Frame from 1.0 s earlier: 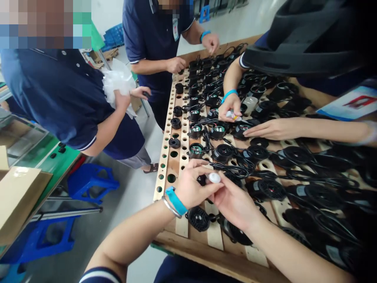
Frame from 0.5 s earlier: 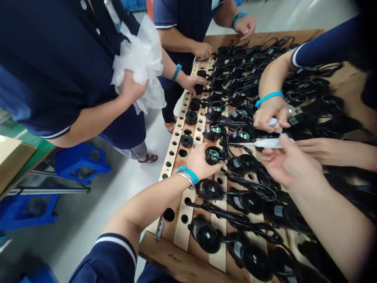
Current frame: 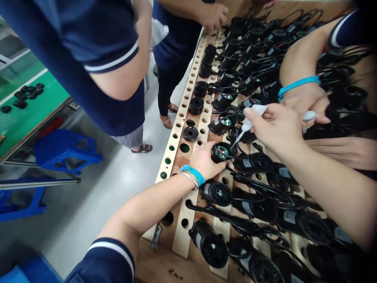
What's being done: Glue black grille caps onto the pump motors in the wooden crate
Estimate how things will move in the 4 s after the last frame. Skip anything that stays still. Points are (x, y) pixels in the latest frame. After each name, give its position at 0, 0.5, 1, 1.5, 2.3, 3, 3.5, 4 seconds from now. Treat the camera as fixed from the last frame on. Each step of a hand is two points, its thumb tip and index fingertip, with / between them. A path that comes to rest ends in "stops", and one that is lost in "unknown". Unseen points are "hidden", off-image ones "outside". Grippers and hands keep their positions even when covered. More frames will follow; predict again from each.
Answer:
white glue bottle: (252, 118) (231, 119) hidden hidden (267, 125) (254, 131) (245, 130) (244, 131)
left hand: (226, 163)/(218, 144) (225, 162)/(218, 143) (231, 160)/(226, 142) (235, 150)/(226, 144) (233, 153)/(227, 144) (227, 160)/(220, 144) stops
right hand: (243, 112)/(249, 118) (219, 123)/(237, 125) unknown

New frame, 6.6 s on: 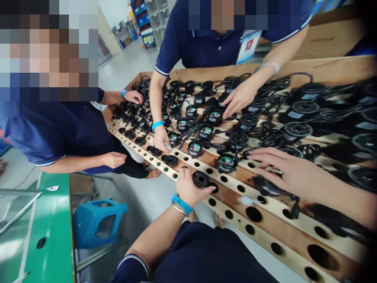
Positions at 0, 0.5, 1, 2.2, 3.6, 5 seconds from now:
round black grille cap: (200, 179) (204, 183) (214, 184) (217, 170) (219, 168) (231, 162)
left hand: (215, 189)/(195, 171) (213, 186)/(201, 178) (226, 188)/(213, 175) (229, 175)/(213, 159) (227, 171)/(218, 159) (244, 167)/(236, 158)
right hand: (255, 170)/(246, 164) (236, 159)/(235, 157) (233, 155)/(233, 154) (233, 152)/(233, 153) (233, 152)/(232, 152) (235, 151)/(235, 154)

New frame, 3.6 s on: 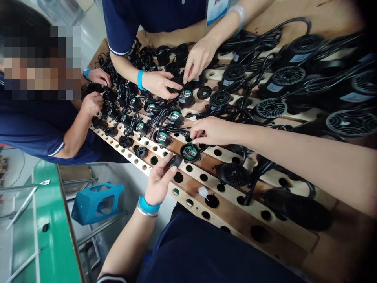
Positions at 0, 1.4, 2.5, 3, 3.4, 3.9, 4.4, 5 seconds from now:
round black grille cap: (174, 162) (191, 150) (189, 149) (190, 148) (192, 154) (188, 153) (191, 153) (194, 156)
left hand: (177, 168)/(174, 153) (200, 158)/(196, 148) (194, 161)/(193, 150) (194, 160)/(193, 148) (189, 173)/(189, 152) (183, 158)/(180, 146) (188, 148)/(189, 148) (192, 148)/(197, 147)
right hand: (193, 141)/(194, 141) (193, 141)/(195, 143) (211, 157)/(200, 152) (209, 161)/(201, 156) (207, 160)/(205, 161) (206, 159)/(198, 152) (200, 160)/(196, 152) (205, 162)/(198, 154)

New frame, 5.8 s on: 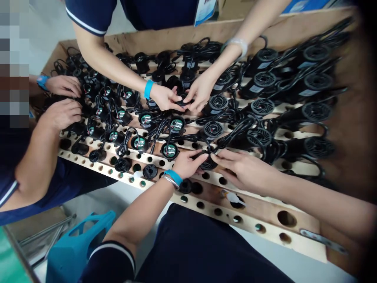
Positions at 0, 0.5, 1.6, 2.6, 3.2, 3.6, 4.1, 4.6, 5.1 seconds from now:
left hand: (207, 156)/(206, 152) (206, 153)/(204, 150) (208, 150)/(203, 154) (208, 148)/(200, 156) (206, 149)/(202, 155) (206, 150)/(204, 152) (207, 152)/(204, 151) (213, 163)/(205, 157) (205, 188)/(193, 170)
right hand: (219, 166)/(210, 158) (215, 163)/(206, 155) (209, 153)/(214, 161) (253, 180)/(236, 157) (281, 193)/(305, 169) (248, 182)/(234, 163) (232, 176)/(210, 159) (233, 172)/(209, 157) (237, 210)/(236, 188)

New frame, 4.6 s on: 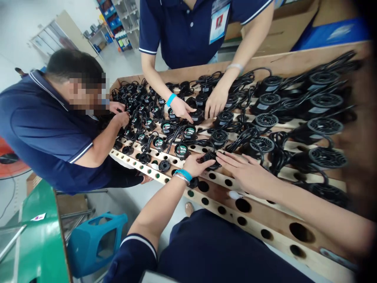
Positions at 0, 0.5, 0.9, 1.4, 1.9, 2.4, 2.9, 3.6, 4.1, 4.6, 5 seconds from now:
white glue bottle: (234, 195) (234, 195) (235, 195) (242, 186) (206, 162) (197, 160) (195, 159) (194, 159) (194, 159) (202, 156) (195, 153)
left hand: (217, 160)/(213, 158) (208, 179)/(199, 164) (220, 180)/(222, 161) (216, 187)/(216, 162) (186, 158)/(182, 142) (183, 159)/(180, 144) (183, 160)/(181, 144) (184, 161)/(180, 145) (185, 162)/(181, 145) (183, 151)/(183, 141) (174, 140)/(176, 138)
right hand: (237, 172)/(216, 157) (241, 209)/(242, 190) (230, 197)/(234, 188) (232, 191)/(232, 182) (199, 162)/(204, 156) (190, 160)/(195, 154) (188, 159)/(193, 153) (188, 159)/(191, 152) (188, 160)/(191, 153) (195, 157)/(199, 150) (189, 154)/(192, 147)

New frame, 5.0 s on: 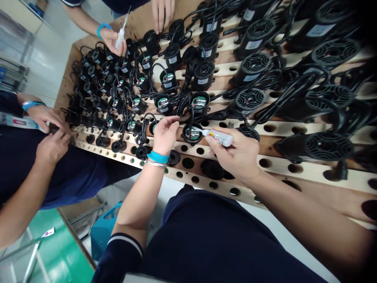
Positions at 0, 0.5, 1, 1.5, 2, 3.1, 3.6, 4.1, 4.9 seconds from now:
white glue bottle: (218, 138) (219, 139) (235, 140) (225, 105) (207, 106) (212, 104) (252, 145) (292, 187) (303, 205)
round black grille cap: (212, 169) (212, 169) (212, 169) (212, 169) (212, 169) (212, 169) (211, 172) (210, 170) (231, 198)
left hand: (178, 122)/(180, 119) (180, 162)/(178, 154) (186, 177)/(182, 168) (201, 183)/(201, 171) (200, 179)/(201, 169) (199, 178)/(201, 169) (214, 179)/(202, 162) (224, 175)/(207, 161) (243, 232)/(229, 187)
right hand: (207, 141)/(210, 129) (208, 145)/(210, 132) (217, 142)/(220, 133) (210, 100)/(224, 112) (196, 104)/(212, 115) (203, 100)/(221, 111) unknown

